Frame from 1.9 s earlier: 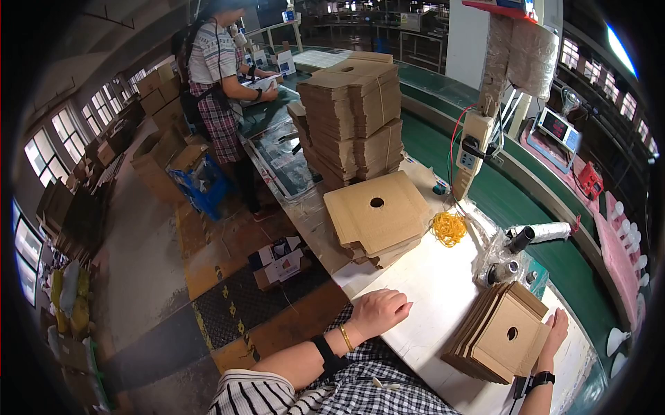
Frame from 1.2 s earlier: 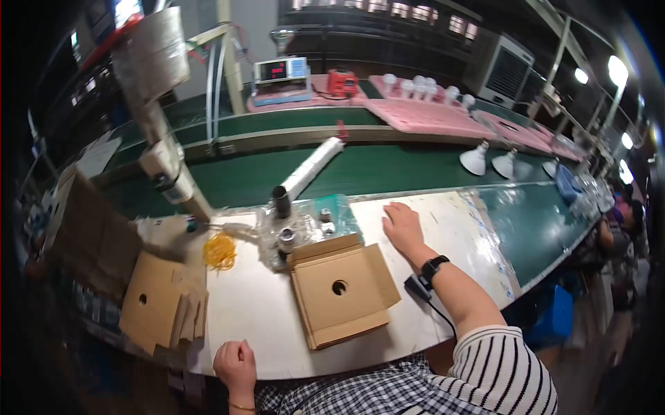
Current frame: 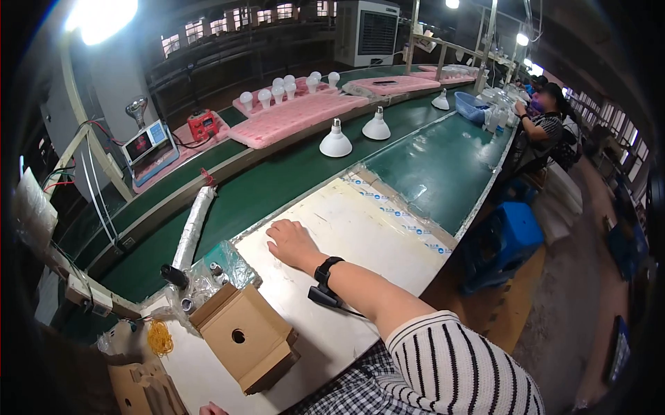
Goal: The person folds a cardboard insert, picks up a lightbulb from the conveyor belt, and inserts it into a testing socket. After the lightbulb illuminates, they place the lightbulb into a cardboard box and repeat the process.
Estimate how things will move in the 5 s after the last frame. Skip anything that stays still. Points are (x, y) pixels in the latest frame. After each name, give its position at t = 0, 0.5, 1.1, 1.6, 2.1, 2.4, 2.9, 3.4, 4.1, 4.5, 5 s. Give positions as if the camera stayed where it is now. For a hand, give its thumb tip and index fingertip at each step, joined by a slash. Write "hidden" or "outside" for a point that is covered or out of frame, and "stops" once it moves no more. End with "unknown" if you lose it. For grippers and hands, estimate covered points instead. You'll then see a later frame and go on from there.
white reflector lightbulb: (336, 141) (336, 141) (298, 151) (109, 288) (132, 310) (172, 263) (171, 266) (173, 266) (175, 263) (181, 257) (181, 256)
cardboard insert with hole: (240, 335) (240, 335) (240, 335) (240, 335) (240, 335) (240, 335) (234, 334) (230, 335) (215, 339) (218, 341) (212, 343)

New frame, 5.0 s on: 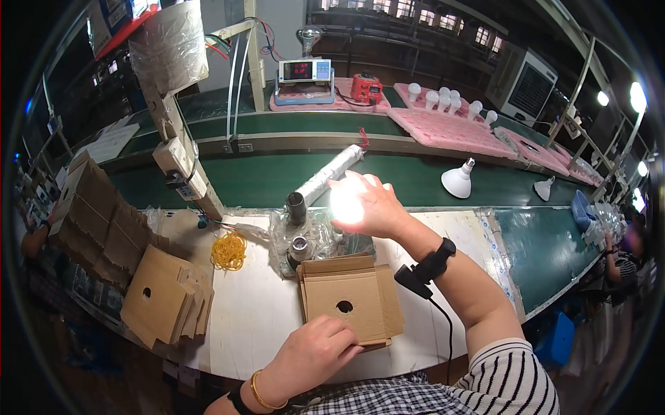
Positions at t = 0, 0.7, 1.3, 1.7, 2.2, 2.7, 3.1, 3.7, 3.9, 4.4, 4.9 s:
white reflector lightbulb: (347, 202) (346, 204) (382, 178) (318, 153) (286, 175) (231, 175) stops
white reflector lightbulb: (457, 181) (457, 181) (457, 181) (457, 181) (420, 130) (374, 191) (350, 204) (345, 210) (345, 210) (396, 187) (395, 184)
cardboard insert with hole: (346, 305) (347, 305) (328, 182) (301, 142) (281, 136) (227, 148) stops
cardboard insert with hole: hidden hidden (346, 304) (346, 304) (346, 304) (346, 304) (346, 304) (345, 303) (345, 303) (282, 202) (326, 179)
left hand: (356, 351)/(350, 344) (354, 350)/(349, 343) (303, 193)/(312, 196) (298, 141)/(298, 136) (308, 153)/(307, 141) (362, 234)/(354, 198) (357, 338)/(344, 319) (351, 342)/(343, 335) (348, 346)/(344, 337) (277, 224)/(276, 226) (380, 184)/(380, 168)
right hand: (335, 228)/(331, 185) (336, 227)/(330, 185) (409, 169)/(396, 134) (383, 155)/(386, 139) (418, 155)/(413, 153) (367, 226)/(348, 156) (343, 233)/(333, 189) (337, 235)/(327, 192) (337, 235)/(326, 192) (411, 183)/(410, 148) (459, 177)/(440, 148)

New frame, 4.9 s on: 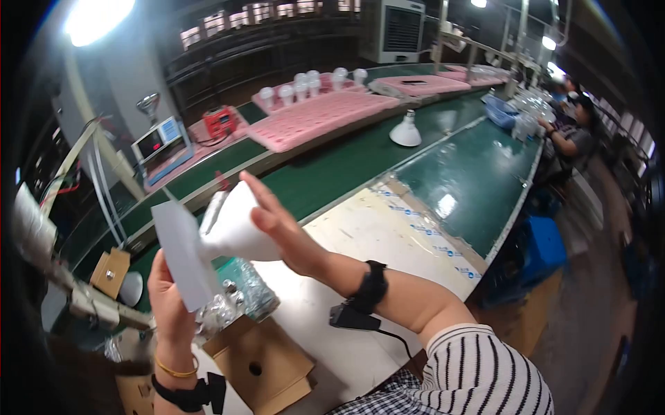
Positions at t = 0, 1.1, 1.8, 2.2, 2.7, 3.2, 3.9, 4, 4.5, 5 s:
white reflector lightbulb: (241, 227) (149, 277) (141, 278) stops
white reflector lightbulb: (405, 132) (389, 139) (206, 236) (176, 307) (185, 294) (181, 292) (187, 286) (188, 286) (191, 283) (215, 243)
cardboard insert with hole: (187, 255) (126, 262) (121, 260) stops
cardboard insert with hole: (257, 368) (257, 368) (257, 368) (257, 368) (257, 368) (256, 357) (251, 359) (250, 360) (241, 362) (121, 305)
left hand: (192, 262)/(187, 243) (124, 254)/(124, 248) (241, 266)/(234, 242) (234, 310)/(216, 277) (290, 409)/(268, 392) (276, 396)/(266, 388) (275, 391)/(265, 386) unknown
right hand: (253, 212)/(244, 176) (396, 121)/(394, 111) (268, 189)/(256, 181) (209, 332)/(165, 265) (219, 305)/(189, 271) (213, 303)/(186, 272) (212, 300)/(185, 267) (212, 300)/(186, 266) (212, 300)/(187, 265) (258, 202)/(241, 190)

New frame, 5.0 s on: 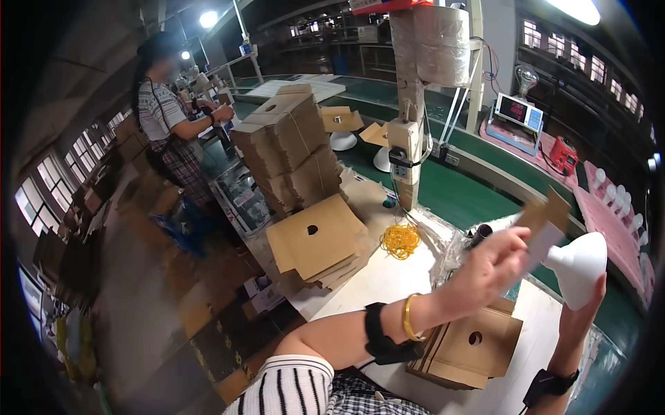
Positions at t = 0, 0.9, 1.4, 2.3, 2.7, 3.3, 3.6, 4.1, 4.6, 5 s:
white reflector lightbulb: (578, 268) (457, 201) (355, 143) stops
cardboard insert with hole: (541, 228) (461, 170) (370, 138) stops
left hand: (520, 260)/(524, 256) (466, 173)/(467, 170) (472, 259)/(480, 252) (374, 327)/(367, 330) (375, 328)/(372, 330) (376, 328)/(371, 330) (374, 327)/(367, 329) (376, 326)/(370, 329) (406, 332)/(410, 318) (417, 339)/(426, 326)
right hand: (603, 278)/(593, 251) (533, 327)/(541, 309) (536, 325)/(540, 312) (536, 322)/(539, 313) (534, 322)/(540, 312) (535, 322)/(541, 310) (535, 321)/(541, 309) (534, 319)/(541, 310) (510, 337)/(512, 334) (471, 370)/(476, 356)

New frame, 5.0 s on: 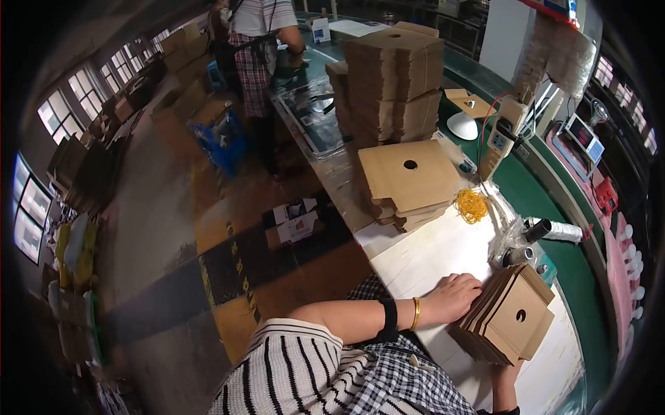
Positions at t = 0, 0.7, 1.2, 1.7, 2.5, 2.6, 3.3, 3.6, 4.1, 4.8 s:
right hand: (494, 350)/(502, 338) (550, 342)/(559, 337) (550, 349)/(558, 340) stops

